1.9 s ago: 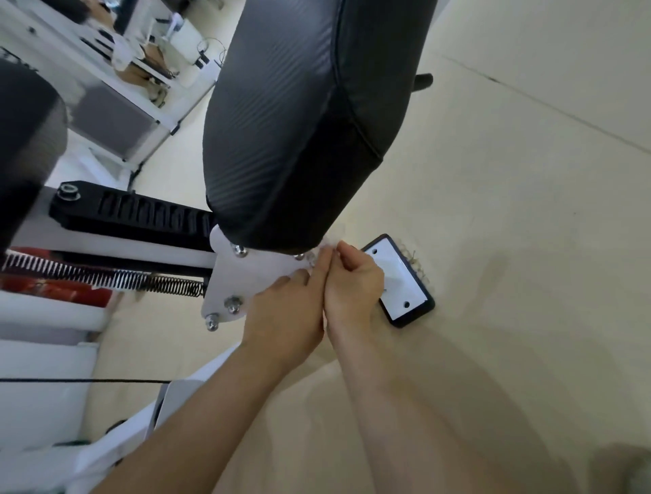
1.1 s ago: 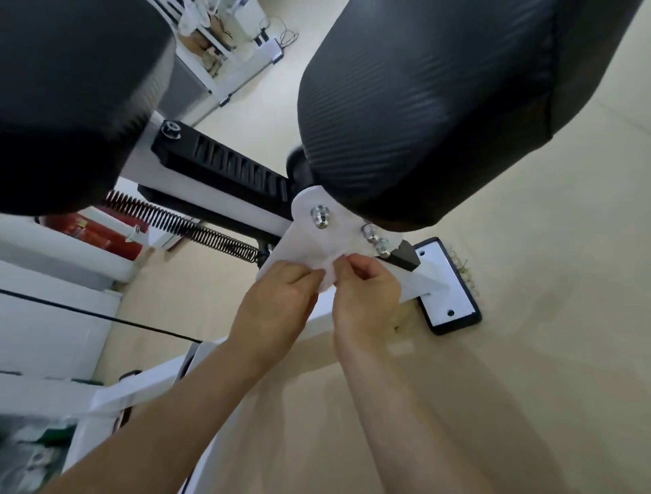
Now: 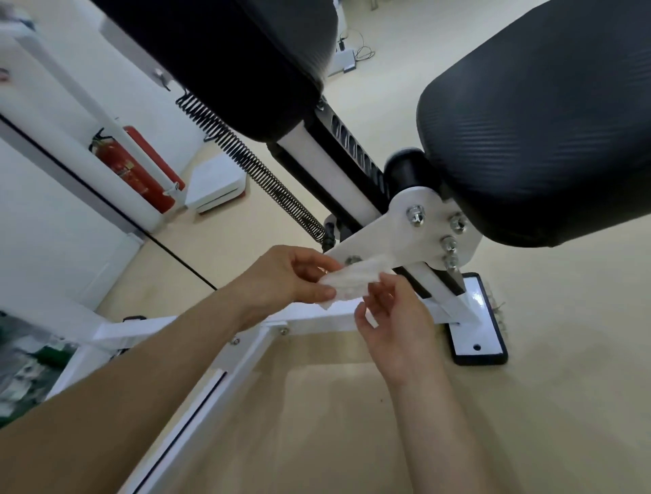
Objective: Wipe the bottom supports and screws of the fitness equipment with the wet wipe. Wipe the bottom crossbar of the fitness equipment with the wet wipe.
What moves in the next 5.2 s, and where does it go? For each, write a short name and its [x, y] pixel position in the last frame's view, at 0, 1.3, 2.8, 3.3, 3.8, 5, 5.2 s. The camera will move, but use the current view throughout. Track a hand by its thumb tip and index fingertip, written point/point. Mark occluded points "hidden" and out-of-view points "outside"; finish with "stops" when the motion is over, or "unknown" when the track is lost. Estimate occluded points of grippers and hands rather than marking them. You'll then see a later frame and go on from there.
white wet wipe: [354, 278] [360, 307] [267, 310] [262, 343] [206, 354] [218, 376] [209, 351]
left hand: [330, 298]/[339, 276] [351, 299]/[341, 270] [287, 323]/[291, 303] [249, 351]/[246, 350] [199, 353]/[196, 338] [218, 376]/[210, 366] [207, 366]/[200, 363]
right hand: [374, 279]/[371, 280] [373, 342]/[384, 310] [328, 354]/[334, 321] [267, 349]/[267, 346] [206, 353]/[198, 354] [215, 377]/[220, 369] [213, 356]/[214, 344]

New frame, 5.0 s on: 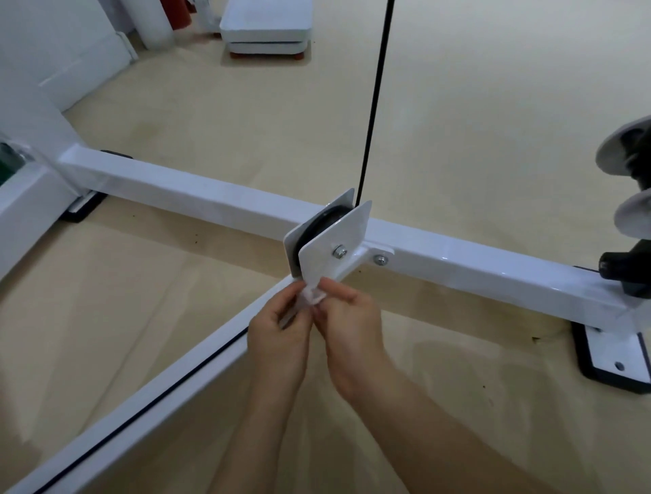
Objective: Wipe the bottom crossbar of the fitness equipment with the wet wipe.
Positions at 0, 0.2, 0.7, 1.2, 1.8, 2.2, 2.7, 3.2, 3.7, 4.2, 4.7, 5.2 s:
white wet wipe: [310, 296] [325, 258] [304, 239] [265, 201] [284, 215] [296, 223] [286, 274] [197, 320] [273, 299] [289, 284] [205, 348] [237, 357]
left hand: [313, 296]/[311, 279] [319, 281]/[317, 274] [306, 240]/[299, 242] [253, 198]/[251, 189] [343, 193]/[352, 225] [290, 227]/[318, 249] [290, 327]/[285, 279] [225, 372]/[190, 325] [259, 344]/[261, 292] [307, 334]/[286, 282] [232, 411]/[210, 359] [227, 351]/[216, 330]
right hand: [305, 295]/[304, 284] [325, 266]/[328, 249] [311, 239]/[301, 230] [328, 172]/[322, 175] [356, 269]/[348, 202] [330, 285]/[296, 226] [331, 363]/[310, 309] [292, 367]/[276, 311] [308, 351]/[293, 305] [301, 333]/[291, 288] [235, 395]/[225, 360] [250, 326]/[251, 332]

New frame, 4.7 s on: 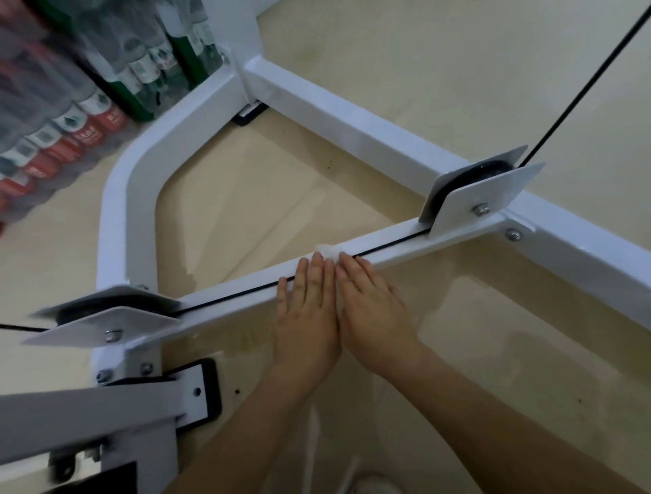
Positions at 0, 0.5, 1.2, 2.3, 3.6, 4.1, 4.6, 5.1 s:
white wet wipe: [328, 254] [361, 267] [382, 280] [244, 287] [399, 245] [411, 293] [439, 248] [430, 244]
left hand: [332, 311]/[327, 265] [356, 259]/[347, 240] [350, 249]/[342, 265] [230, 323]/[229, 290] [397, 253]/[410, 233] [403, 286]/[407, 284] [415, 280]/[421, 242] [424, 292]/[422, 254]
right hand: [347, 297]/[339, 270] [379, 246]/[379, 250] [434, 250]/[433, 255] [332, 292]/[325, 248] [467, 304]/[439, 261] [410, 283]/[413, 274] [442, 247]/[448, 245] [438, 239]/[446, 237]

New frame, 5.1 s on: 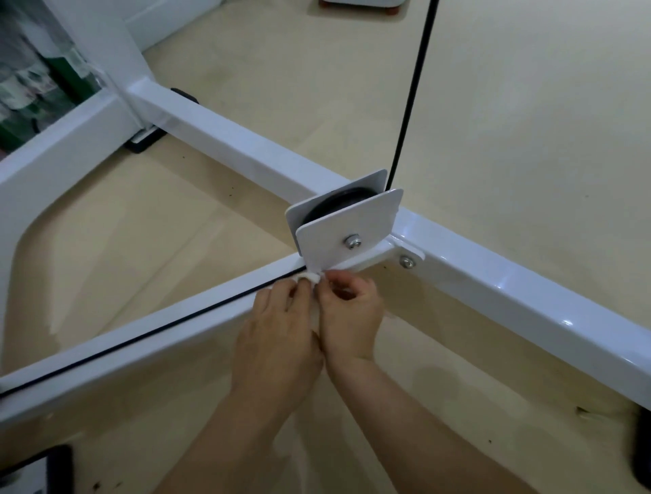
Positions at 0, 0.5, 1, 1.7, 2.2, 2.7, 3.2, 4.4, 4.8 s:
white wet wipe: [312, 280] [355, 266] [283, 303] [282, 260] [115, 355] [159, 342] [200, 330] outside outside
left hand: [302, 340]/[307, 292] [310, 342]/[317, 286] [275, 297]/[281, 284] [303, 296]/[291, 242] [129, 394]/[113, 346] [231, 325]/[225, 287] [178, 354]/[170, 313] outside outside
right hand: [324, 273]/[330, 271] [388, 246]/[384, 237] [292, 299]/[295, 292] [312, 306]/[314, 286] [257, 339]/[232, 283] [254, 335]/[239, 284] [232, 346]/[220, 296] outside outside

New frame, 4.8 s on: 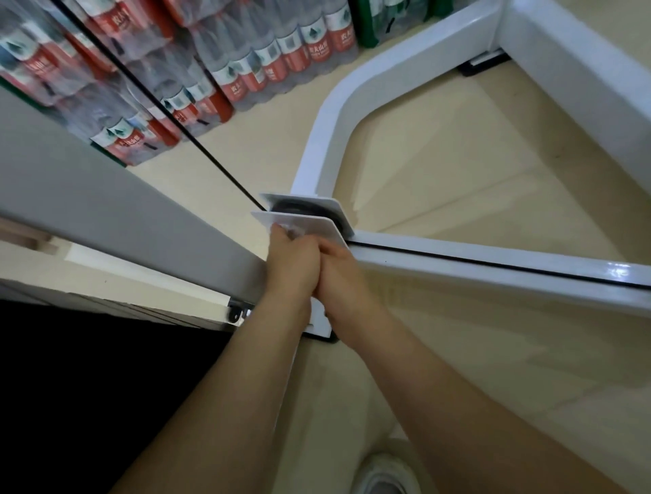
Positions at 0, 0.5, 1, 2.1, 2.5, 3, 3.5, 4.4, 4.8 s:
white wet wipe: [292, 231] [265, 231] [318, 254] [308, 192] [264, 186] [336, 199] hidden hidden [417, 250]
left hand: [304, 243]/[306, 235] [316, 254]/[284, 213] [355, 274]/[328, 240] [320, 201]/[312, 203] [322, 203]/[269, 184] [341, 220]/[300, 189] [320, 234]/[300, 193] [337, 248]/[340, 202] [381, 290]/[393, 235]
right hand: [305, 258]/[293, 259] [315, 271]/[293, 241] [337, 269]/[325, 255] [323, 189]/[308, 196] [263, 190]/[273, 208] [313, 173]/[336, 214] [322, 178]/[323, 215] [362, 225]/[359, 234] [428, 263]/[439, 267]

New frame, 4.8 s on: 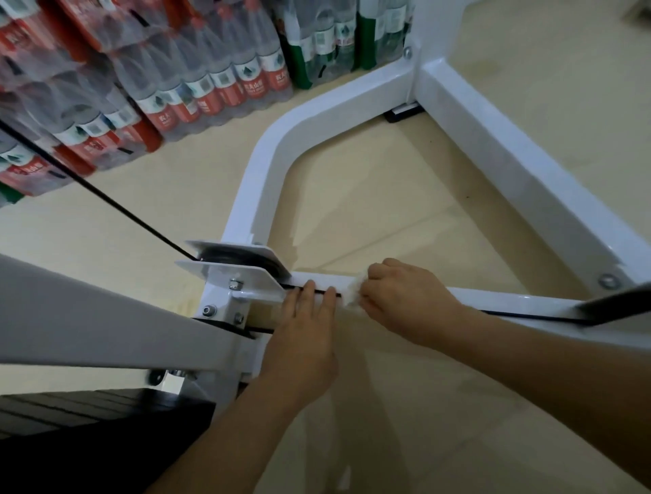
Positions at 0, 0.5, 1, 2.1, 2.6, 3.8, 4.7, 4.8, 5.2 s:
white wet wipe: [353, 290] [318, 280] [451, 319] [506, 361] [516, 331] [457, 298] [574, 333] [558, 326] [581, 339]
left hand: [320, 334]/[329, 277] [309, 303]/[313, 256] [324, 348]/[341, 287] [490, 294]/[497, 308] [518, 341]/[514, 290] [443, 326]/[466, 305] [541, 355]/[553, 331] [511, 350]/[542, 325] [556, 359]/[564, 350]
right hand: [364, 302]/[373, 306] [330, 310]/[324, 311] [485, 337]/[472, 327] [535, 346]/[517, 362] [542, 336]/[523, 356] [530, 395]/[540, 331] [576, 335]/[575, 343] [570, 334]/[566, 336] [579, 340]/[586, 345]

